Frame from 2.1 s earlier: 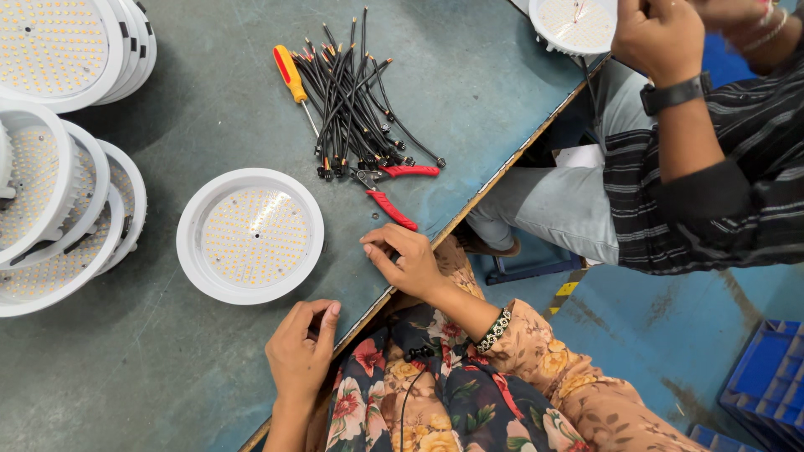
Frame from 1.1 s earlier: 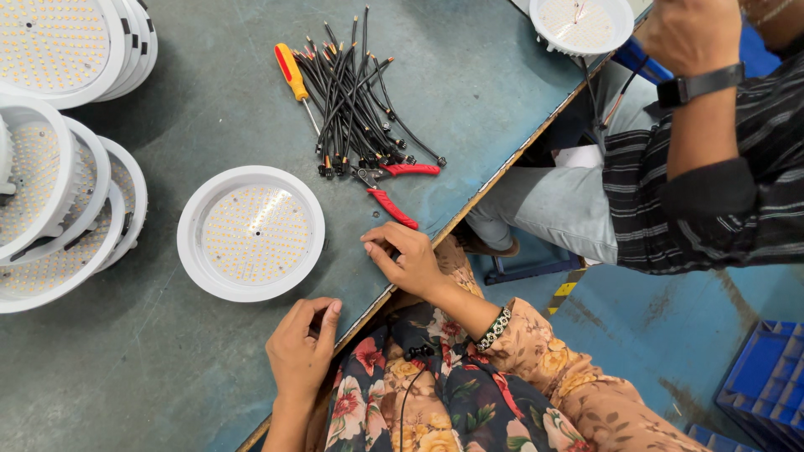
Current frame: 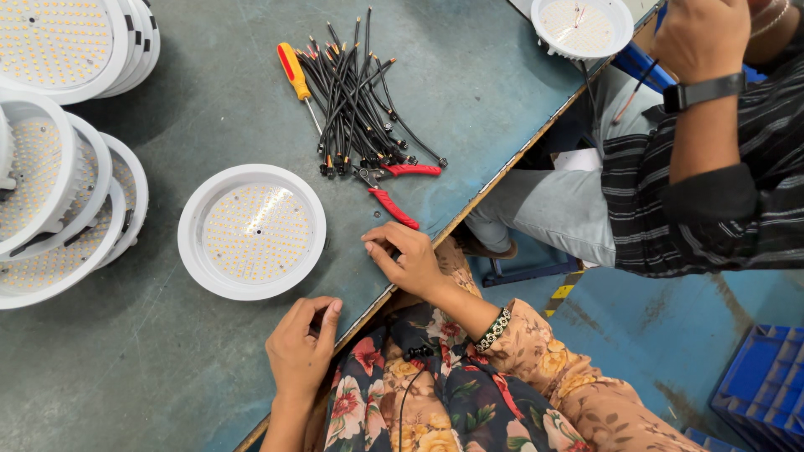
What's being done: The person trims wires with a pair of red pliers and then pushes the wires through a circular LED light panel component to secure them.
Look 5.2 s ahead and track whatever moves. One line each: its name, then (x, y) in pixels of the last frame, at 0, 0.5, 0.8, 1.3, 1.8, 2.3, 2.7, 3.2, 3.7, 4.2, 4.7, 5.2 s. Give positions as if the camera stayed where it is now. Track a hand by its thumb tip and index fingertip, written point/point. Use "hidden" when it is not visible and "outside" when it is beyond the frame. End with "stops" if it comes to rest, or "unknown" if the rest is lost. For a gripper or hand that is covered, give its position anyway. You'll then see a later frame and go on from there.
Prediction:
left hand: (337, 302)/(331, 306) (335, 303)/(329, 304) (334, 304)/(330, 304) (336, 302)/(329, 304) (337, 303)/(330, 304) (337, 302)/(330, 304) (336, 302)/(329, 304) (337, 302)/(331, 302) (320, 299)/(320, 300) (328, 300)/(326, 302) stops

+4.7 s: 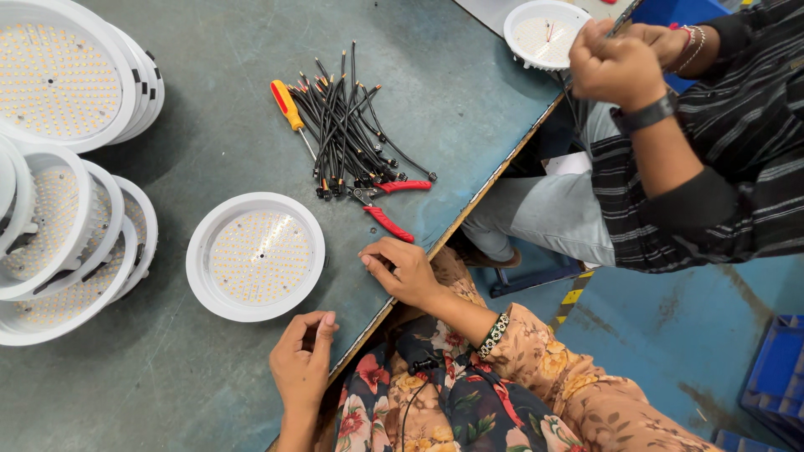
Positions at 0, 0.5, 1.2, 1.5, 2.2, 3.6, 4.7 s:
short black wire: hidden hidden hidden hidden (421, 132) (395, 331) (415, 337)
left hand: (329, 316)/(328, 319) (329, 317)/(328, 320) (334, 317)/(332, 318) (367, 245)/(362, 240) (404, 120)/(402, 116) (327, 296)/(327, 286) (225, 291)/(232, 292)
right hand: (365, 259)/(365, 255) (367, 258)/(367, 255) (453, 262)/(459, 236) (372, 281)/(372, 275) (373, 288)/(370, 282) (354, 281)/(345, 286) (366, 286)/(361, 291)

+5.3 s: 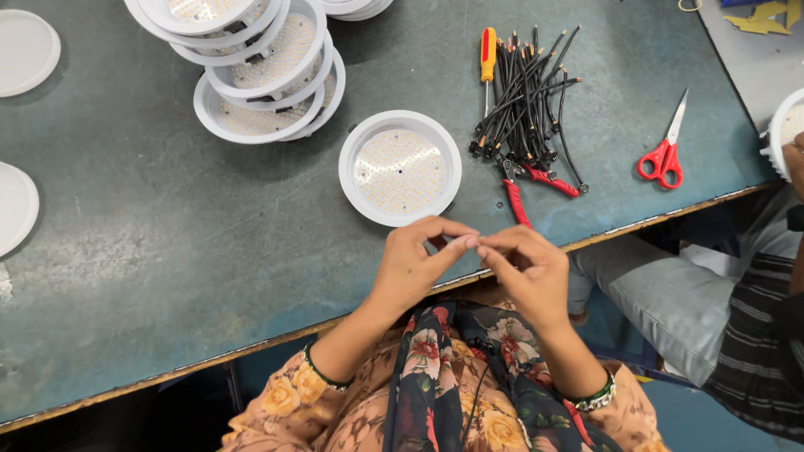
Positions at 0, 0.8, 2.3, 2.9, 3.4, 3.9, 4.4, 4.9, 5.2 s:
round white LED light panel: (400, 168) (399, 169) (447, 222) (451, 220) (449, 225) (436, 238) (443, 237) (461, 267) (478, 265)
short black wire: (492, 250) (510, 289) (505, 252) (501, 256) (571, 240) (573, 224) (492, 265) (480, 257) (474, 252)
left hand: (467, 243)/(469, 236) (400, 210)/(419, 189) (443, 268)/(437, 242) (446, 276)/(443, 254) (444, 274)/(440, 250) (424, 261)/(428, 236) (438, 295)/(428, 271) (453, 324)/(467, 300) (448, 323)/(480, 323)
right hand: (482, 252)/(480, 245) (487, 246)/(486, 237) (484, 251)/(486, 240) (482, 247)/(490, 240) (481, 245)/(492, 244) (484, 263)/(474, 251) (471, 258)/(481, 245) (473, 269)/(482, 257) (479, 266)/(485, 253)

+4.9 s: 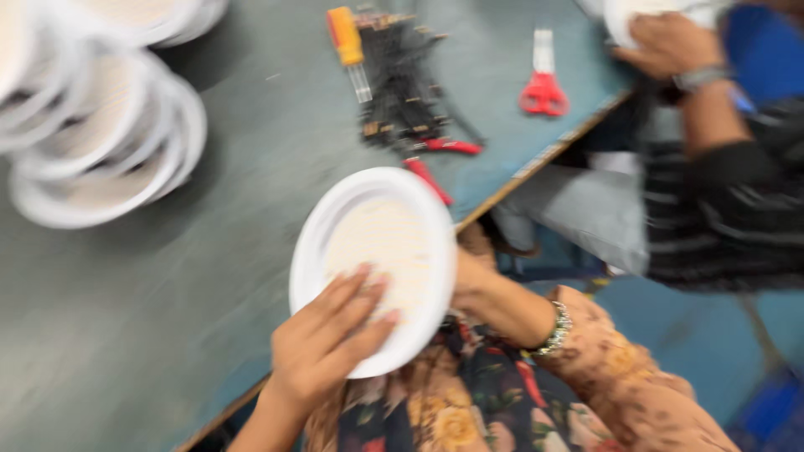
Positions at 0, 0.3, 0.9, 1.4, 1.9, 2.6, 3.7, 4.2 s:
round white LED light panel: (373, 270) (398, 258) (335, 235) (365, 236) (414, 263) (409, 260) (370, 232) (386, 207)
short black wire: (390, 254) (383, 251) (369, 245) (398, 251) (418, 256) (413, 255) (355, 234) (385, 201)
left hand: (377, 331)/(382, 304) (370, 332)/(397, 324) (339, 276)/(331, 249) (363, 294)/(346, 267) (375, 341)/(397, 332) (370, 337)/(393, 327) (365, 247)/(350, 222) (357, 228)/(348, 200)
right hand: (399, 261)/(402, 248) (407, 256)/(409, 241) (370, 244)/(368, 233) (400, 255)/(396, 243) (426, 279)/(419, 261) (420, 261)/(416, 241) (427, 225)/(411, 216) (448, 191)/(424, 182)

